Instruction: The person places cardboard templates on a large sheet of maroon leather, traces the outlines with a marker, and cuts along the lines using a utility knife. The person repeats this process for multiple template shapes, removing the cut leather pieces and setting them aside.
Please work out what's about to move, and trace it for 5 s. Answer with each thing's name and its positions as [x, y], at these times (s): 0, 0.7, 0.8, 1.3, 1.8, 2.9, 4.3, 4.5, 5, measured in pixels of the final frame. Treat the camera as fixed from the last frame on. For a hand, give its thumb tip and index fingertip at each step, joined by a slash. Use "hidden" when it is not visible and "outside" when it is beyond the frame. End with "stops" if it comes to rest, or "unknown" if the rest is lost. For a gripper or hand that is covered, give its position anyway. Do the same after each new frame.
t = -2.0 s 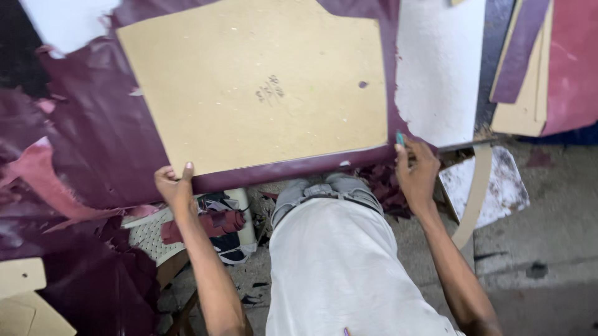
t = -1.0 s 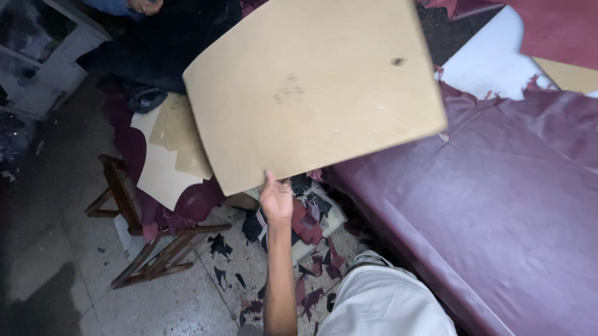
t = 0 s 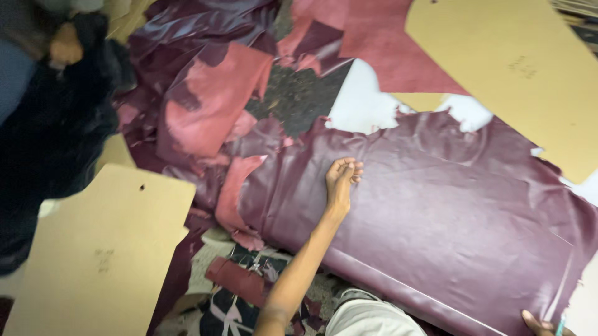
teal utility knife: [561, 327] [561, 333] [562, 333] [559, 332] [554, 328] [511, 332] outside outside [582, 312]
maroon leather panel with pink back: [392, 51] [416, 44] [416, 41] [307, 21] [366, 80] [445, 242] [430, 295] [456, 256] [459, 230]
left hand: [353, 162]/[355, 158] [409, 55]/[402, 58] [422, 38]/[415, 42] [253, 4]/[250, 2] [344, 147]/[344, 142] [392, 311]/[402, 277] [347, 285]/[326, 270] [387, 184]/[380, 179] [386, 235]/[388, 209]
right hand: [522, 304]/[534, 319] [526, 321]/outside [526, 321]/outside [525, 319]/[540, 335] [520, 315]/[536, 335] [509, 328]/[498, 314] outside outside [549, 296]/[564, 315]

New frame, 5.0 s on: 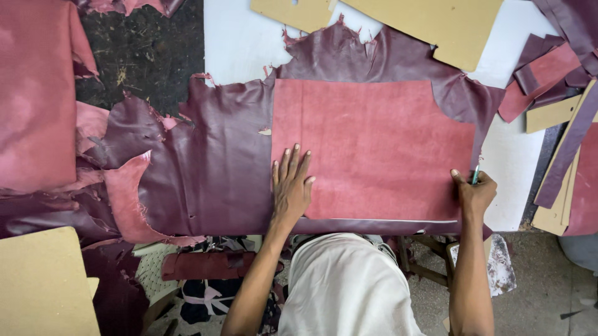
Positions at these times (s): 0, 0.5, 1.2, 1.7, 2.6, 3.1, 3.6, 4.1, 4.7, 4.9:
teal utility knife: [476, 175] [465, 159] [362, 155] [511, 212] [522, 223] [572, 113] outside [534, 75] [307, 173] [316, 180]
large maroon leather hide: [220, 163] [220, 163] [220, 163] [224, 192] [256, 202] [253, 196] [250, 193] [247, 199] [206, 206] [208, 203]
maroon leather panel with pink back: [374, 149] [368, 157] [320, 156] [470, 229] [470, 221] outside outside hidden hidden hidden
maroon leather panel with pink back: hidden hidden [280, 187] [435, 214] [445, 223] outside [573, 31] hidden hidden hidden
left hand: [311, 180]/[304, 154] [289, 186]/[275, 176] [283, 182]/[276, 177] [274, 183]/[269, 178] [311, 160]/[306, 156] [304, 182]/[295, 172] [296, 185]/[289, 180] [298, 175]/[291, 165] [287, 172]/[280, 173] [285, 169]/[281, 169]
right hand: [453, 171]/[464, 182] [444, 160]/[460, 168] [344, 152]/[358, 146] [485, 201]/[470, 177] [494, 226]/[467, 220] outside outside [530, 88]/[533, 79] [321, 193]/[314, 164] [333, 202]/[321, 176]

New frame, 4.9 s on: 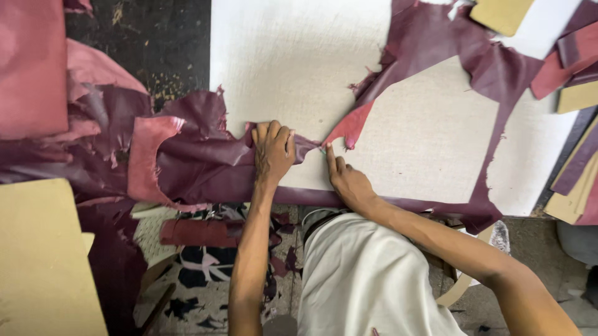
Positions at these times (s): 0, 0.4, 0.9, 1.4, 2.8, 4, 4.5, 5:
teal utility knife: [324, 149] [402, 167] [501, 170] [521, 109] [410, 132] [466, 126] [339, 132] [342, 131]
large maroon leather hide: [210, 163] [234, 147] [222, 146] stops
ragged maroon leather offcut: [448, 37] [448, 37] [443, 43] [428, 57] [444, 124] [415, 126] [425, 128] [425, 128]
left hand: [293, 135]/[288, 135] [211, 59]/[213, 70] [377, 117]/[359, 94] [331, 109]/[341, 102] [331, 137]/[323, 137] [397, 177]/[393, 144] [299, 147]/[296, 129] [315, 139]/[313, 126]
right hand: [341, 174]/[330, 145] [409, 187]/[411, 158] [519, 186]/[507, 158] [519, 110]/[519, 117] [407, 127]/[414, 130] [448, 126]/[460, 128] [346, 137]/[338, 123] [329, 139]/[320, 125]

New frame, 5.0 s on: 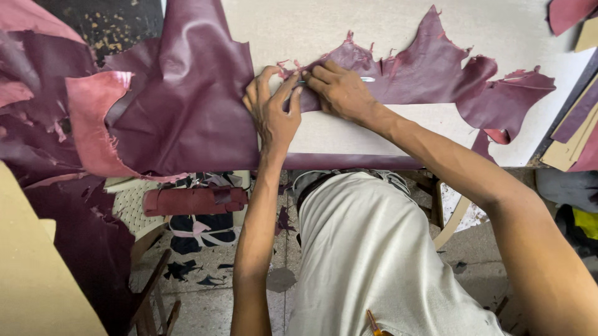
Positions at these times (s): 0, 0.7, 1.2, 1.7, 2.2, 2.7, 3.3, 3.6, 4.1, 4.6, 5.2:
teal utility knife: [332, 80] [427, 87] [327, 112] [301, 98] [309, 140] [407, 86] [410, 83] [395, 88] [383, 134] [430, 128] [571, 47]
small maroon leather strip: hidden hidden hidden hidden [336, 95] [336, 95] [336, 95] [336, 95] [342, 92] [424, 118] outside
left hand: [300, 91]/[298, 74] [296, 96]/[295, 80] [286, 94]/[288, 74] [294, 91]/[291, 72] [288, 92]/[289, 78] [358, 132]/[358, 99] [360, 128]/[360, 97] [373, 112]/[381, 85] [368, 101]/[368, 81] [393, 126]/[390, 112] [409, 68]/[393, 45]
right hand: [317, 90]/[305, 74] [407, 91]/[402, 78] [328, 119]/[328, 107] [302, 103]/[301, 87] [313, 145]/[312, 138] [386, 88]/[380, 71] [412, 93]/[411, 77] [393, 93]/[396, 85] [384, 139]/[387, 131] [416, 110]/[414, 111] [558, 31]/[558, 31]

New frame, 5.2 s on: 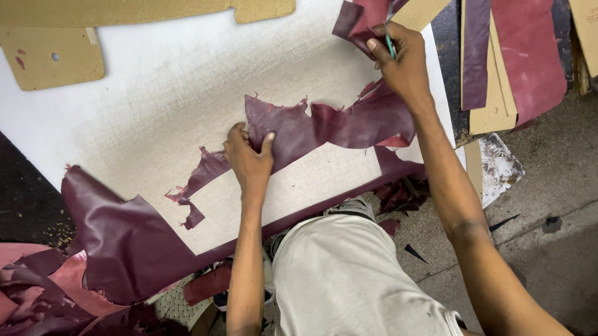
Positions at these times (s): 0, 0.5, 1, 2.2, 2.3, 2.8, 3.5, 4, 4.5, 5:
teal utility knife: [391, 47] [460, 15] [371, 107] [314, 134] [358, 121] [403, 113] [418, 131] [435, 146] [432, 150] [422, 158]
large maroon leather hide: [126, 243] [126, 243] [126, 243] [126, 243] [126, 243] [126, 243] [126, 243] [145, 243] [150, 238] [149, 244]
ragged maroon leather offcut: [299, 131] [287, 134] [284, 140] [271, 142] [279, 140] [119, 324] hidden hidden hidden hidden
left hand: [271, 136]/[247, 128] [230, 158]/[234, 176] [237, 170]/[235, 184] [238, 164]/[237, 175] [236, 164]/[236, 175] outside [167, 283]/[159, 279] [134, 230]/[111, 233] [235, 241]/[232, 215] [121, 245]/[124, 251]
right hand: [368, 42]/[369, 41] outside/[442, 2] [370, 118]/[374, 106] [324, 144]/[310, 132] [366, 125]/[359, 121] [407, 126]/[409, 120] [393, 144]/[411, 133] [406, 156]/[428, 143] [410, 159]/[423, 155] [407, 160]/[415, 163]

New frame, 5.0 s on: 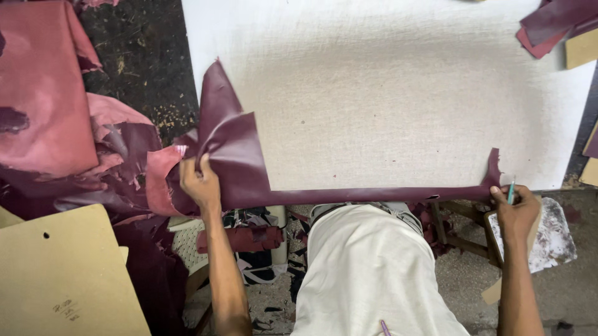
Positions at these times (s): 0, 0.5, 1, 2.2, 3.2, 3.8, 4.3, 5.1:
teal utility knife: [511, 193] [556, 58] [594, 138] outside hidden hidden hidden [582, 168]
large maroon leather hide: [234, 163] [276, 141] [301, 125] [376, 138] [327, 129] [327, 129] [299, 141] [328, 172]
left hand: [205, 154]/[203, 162] [104, 22]/[87, 14] [197, 138]/[182, 124] [361, 127]/[348, 99] [388, 160]/[390, 134] [143, 156]/[113, 146] [230, 204]/[236, 200] [244, 250]/[238, 238]
right hand: [492, 191]/[500, 197] [536, 49]/[547, 58] [583, 128]/[587, 132] outside outside unknown

